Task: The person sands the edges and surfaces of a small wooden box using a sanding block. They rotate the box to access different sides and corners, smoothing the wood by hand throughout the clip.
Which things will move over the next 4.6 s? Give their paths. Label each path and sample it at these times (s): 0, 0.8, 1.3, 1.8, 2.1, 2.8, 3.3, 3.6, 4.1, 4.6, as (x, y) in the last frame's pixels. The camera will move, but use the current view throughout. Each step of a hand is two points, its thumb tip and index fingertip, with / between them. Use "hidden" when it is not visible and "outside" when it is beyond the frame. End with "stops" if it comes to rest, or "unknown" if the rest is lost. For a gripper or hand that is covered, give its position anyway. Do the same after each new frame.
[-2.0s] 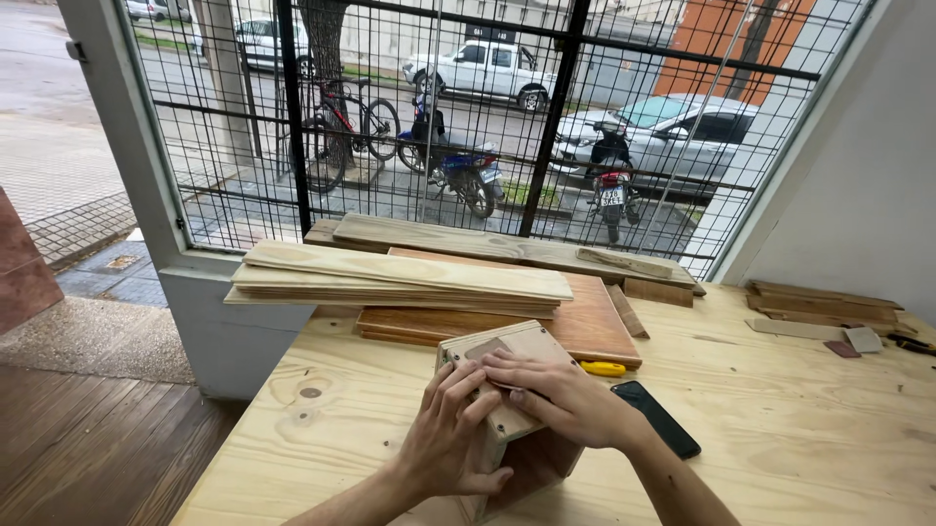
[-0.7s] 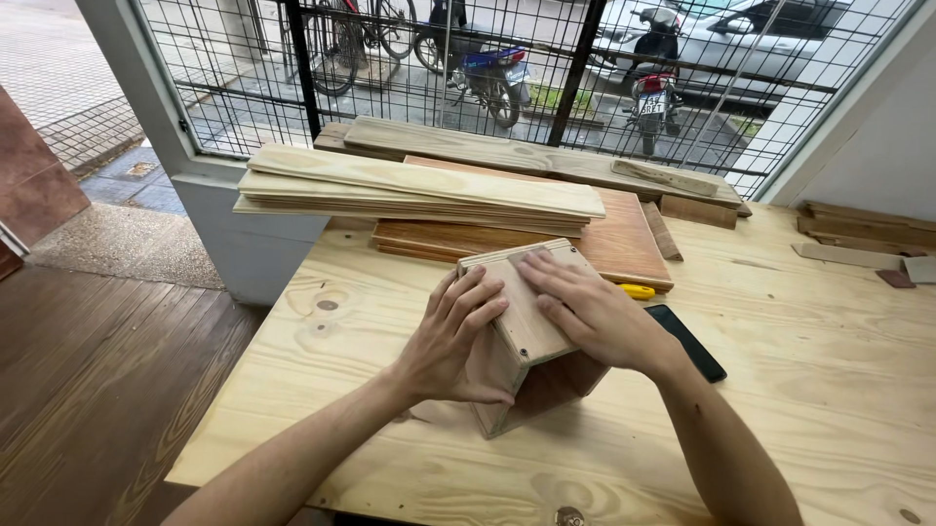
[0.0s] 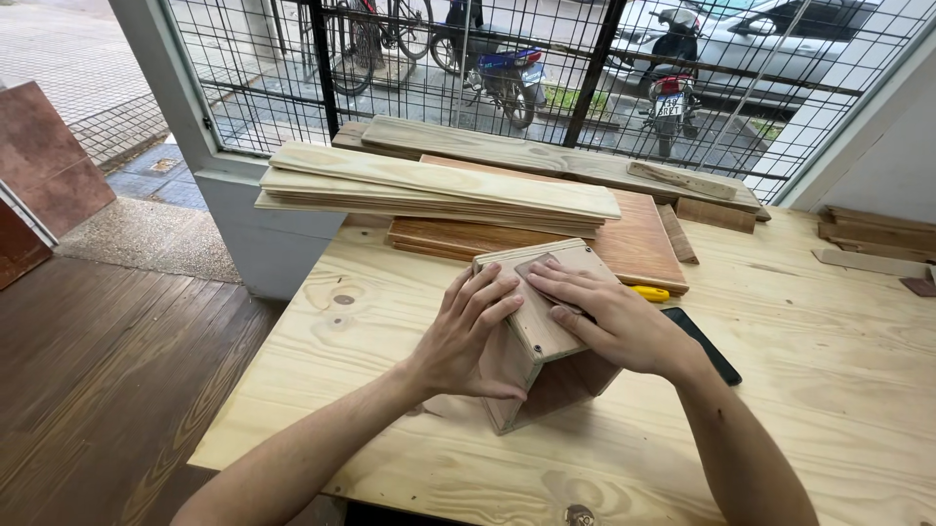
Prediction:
small plywood box: (538, 330) (532, 308) (531, 309) (531, 309) (532, 311) (538, 309) (536, 310) (536, 306) (536, 309) (546, 319)
small piece of brown sandpaper: (538, 272) (543, 236) (534, 238) (505, 244) (502, 243) (551, 273) (561, 258) (546, 246) (563, 246) (601, 262)
left hand: (531, 405)/(524, 296) (548, 363)/(535, 287) (547, 359)/(536, 286) (553, 366)/(534, 286) (555, 365)/(536, 285) (554, 365)/(534, 284) (551, 366)/(534, 287) (551, 364)/(535, 284) (552, 366)/(535, 287) (514, 353)/(523, 299)
right hand: (551, 309)/(524, 279) (542, 261)/(521, 242) (533, 268)/(512, 245) (518, 264)/(489, 243) (526, 260)/(498, 239) (574, 298)/(545, 270) (567, 282)/(547, 255) (551, 267)/(535, 243) (562, 259)/(546, 249) (615, 271)/(584, 252)

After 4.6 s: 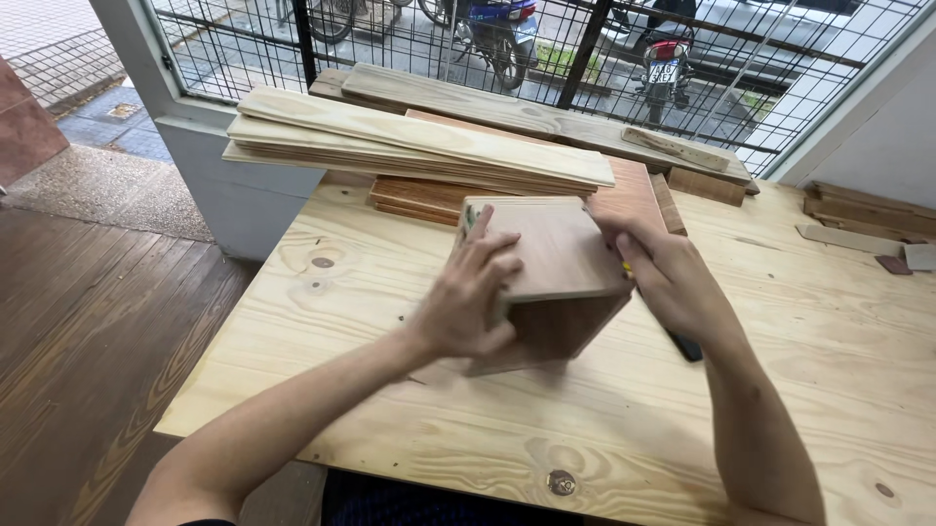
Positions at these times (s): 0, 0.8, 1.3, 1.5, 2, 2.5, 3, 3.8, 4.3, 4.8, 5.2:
small plywood box: (541, 283) (512, 299) (513, 300) (516, 301) (516, 300) (515, 301) (529, 283) (533, 270) stops
small piece of brown sandpaper: (603, 225) (562, 273) (563, 276) (585, 291) (585, 293) (574, 290) (559, 279) (531, 257) (547, 244) (523, 254) (531, 250)
left hand: (506, 317)/(518, 262) (455, 262)/(478, 242) (470, 256)/(476, 262) (483, 273)/(485, 268) (504, 297)/(506, 275) (508, 328)/(503, 273) (539, 298)/(524, 256) (471, 291)/(490, 236) (473, 299)/(496, 240) stops
right hand: (617, 235)/(585, 214) (592, 322)/(549, 280) (594, 326)/(547, 287) (610, 341)/(564, 305) (613, 331)/(566, 293) (597, 329)/(555, 287) (571, 322)/(548, 277) (515, 311)/(519, 251) (518, 294)/(529, 241) (515, 302)/(511, 250) (526, 297)/(517, 250)

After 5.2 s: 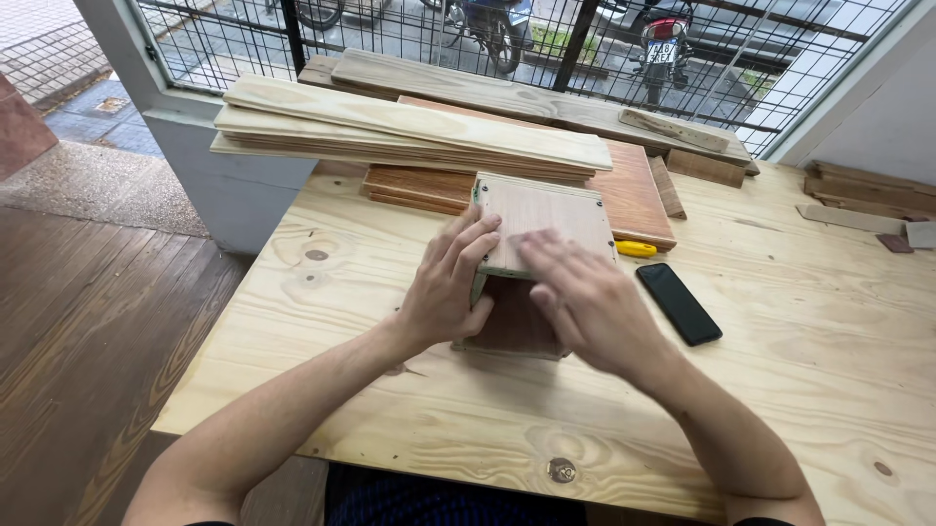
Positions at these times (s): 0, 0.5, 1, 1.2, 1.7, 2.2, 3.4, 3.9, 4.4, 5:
small plywood box: (535, 264) (493, 261) (475, 237) (474, 230) (493, 237) (529, 270) (519, 275) (518, 278) (520, 280) (527, 276)
small piece of brown sandpaper: (532, 243) (536, 231) (539, 219) (532, 217) (542, 207) (567, 208) (546, 222) (590, 243) (581, 227) (569, 239)
left hand: (476, 291)/(500, 233) (429, 210)/(422, 209) (403, 203)/(392, 171) (408, 198)/(401, 190) (427, 238)/(439, 152) (482, 300)/(493, 228) (509, 318)/(501, 234) (510, 319)/(500, 237) (532, 322)/(501, 246) (525, 314)/(501, 243)
right hand: (528, 290)/(518, 243) (610, 212)/(599, 175) (549, 252)/(540, 210) (526, 259)/(515, 217) (549, 239)/(533, 204) (569, 241)/(553, 211) (560, 256)/(535, 223) (576, 273)/(576, 242) (575, 246)/(569, 210) (566, 288)/(551, 238)

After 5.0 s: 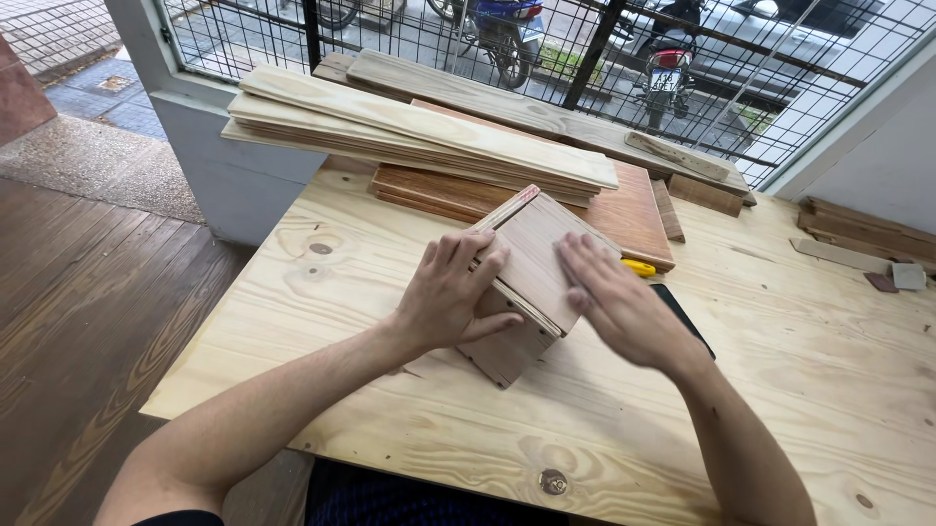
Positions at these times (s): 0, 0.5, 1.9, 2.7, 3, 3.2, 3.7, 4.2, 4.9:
small piece of brown sandpaper: (573, 250) (561, 264) (524, 238) (507, 229) (515, 218) (531, 202) (509, 225) (491, 254) (488, 258)
left hand: (524, 321)/(506, 249) (519, 318)/(507, 250) (505, 297)/(478, 248) (497, 273)/(474, 246) (491, 267)/(476, 245) (489, 268)/(476, 248) (484, 267)/(475, 245) (499, 306)/(472, 230) (499, 305)/(477, 237)
right hand: (567, 298)/(555, 248) (566, 310)/(537, 266) (532, 281)/(510, 234) (511, 269)/(495, 221) (516, 260)/(503, 214) (523, 244)/(510, 202) (508, 269)/(491, 221) (502, 298)/(471, 252) (500, 304)/(468, 262)

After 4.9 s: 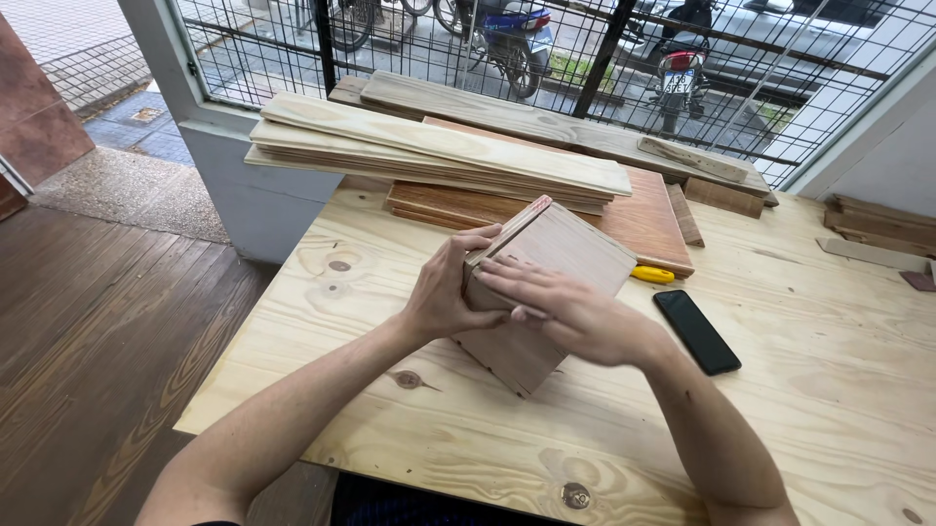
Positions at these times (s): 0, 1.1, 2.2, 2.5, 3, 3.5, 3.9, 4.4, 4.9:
small piece of brown sandpaper: (499, 269) (522, 237) (536, 246) (522, 266) (533, 254) (528, 279) (525, 284) (555, 219) (539, 225)
left hand: (512, 315)/(489, 249) (516, 318)/(489, 250) (516, 318)/(490, 248) (515, 318)/(489, 249) (516, 316)/(488, 247) (514, 315)/(488, 247) (512, 312)/(493, 253) (542, 343)/(518, 275) (548, 355)/(529, 280)
right hand: (511, 313)/(479, 274) (526, 283)/(497, 249) (541, 290)/(511, 256) (537, 309)/(503, 274) (533, 305)/(512, 260) (527, 339)/(497, 286) (532, 347)/(497, 296) (552, 265)/(530, 230) (539, 269)/(520, 228)

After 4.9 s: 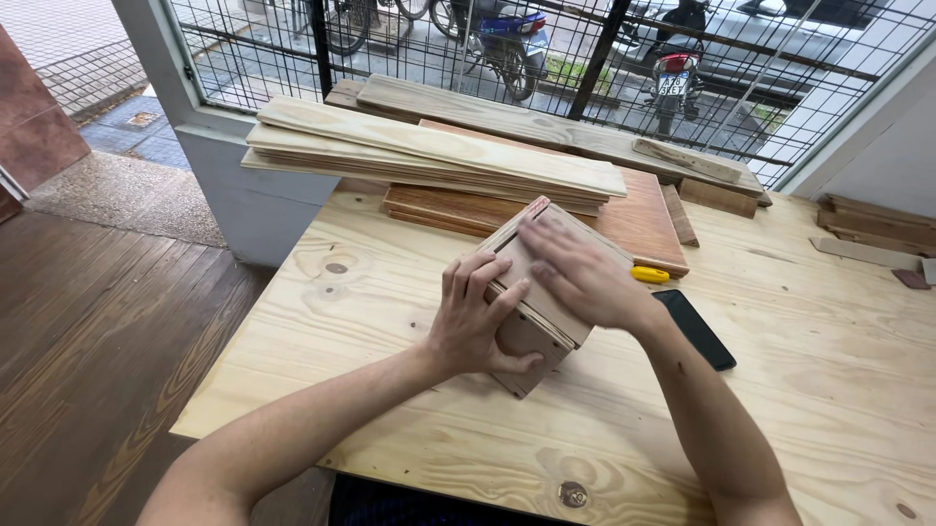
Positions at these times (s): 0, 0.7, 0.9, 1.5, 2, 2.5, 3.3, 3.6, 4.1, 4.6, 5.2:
small piece of brown sandpaper: (534, 228) (526, 240) (544, 220) (543, 225) (533, 233) (550, 216) (527, 239) (579, 248) (560, 297) (551, 298) (565, 277)
left hand: (544, 357)/(525, 282) (566, 379)/(562, 315) (563, 376)/(562, 316) (554, 369)/(561, 312) (549, 365)/(556, 306) (549, 367)/(555, 306) (549, 369)/(555, 308) (551, 368)/(554, 306) (529, 344)/(525, 274) stops
right hand: (534, 271)/(516, 231) (539, 271)/(512, 238) (545, 260)/(522, 225) (549, 260)/(524, 232) (543, 261)/(520, 234) (545, 255)/(524, 225) (536, 273)/(513, 237) (574, 285)/(558, 247) (557, 341)/(541, 295) (552, 349)/(530, 298) (564, 327)/(546, 279)

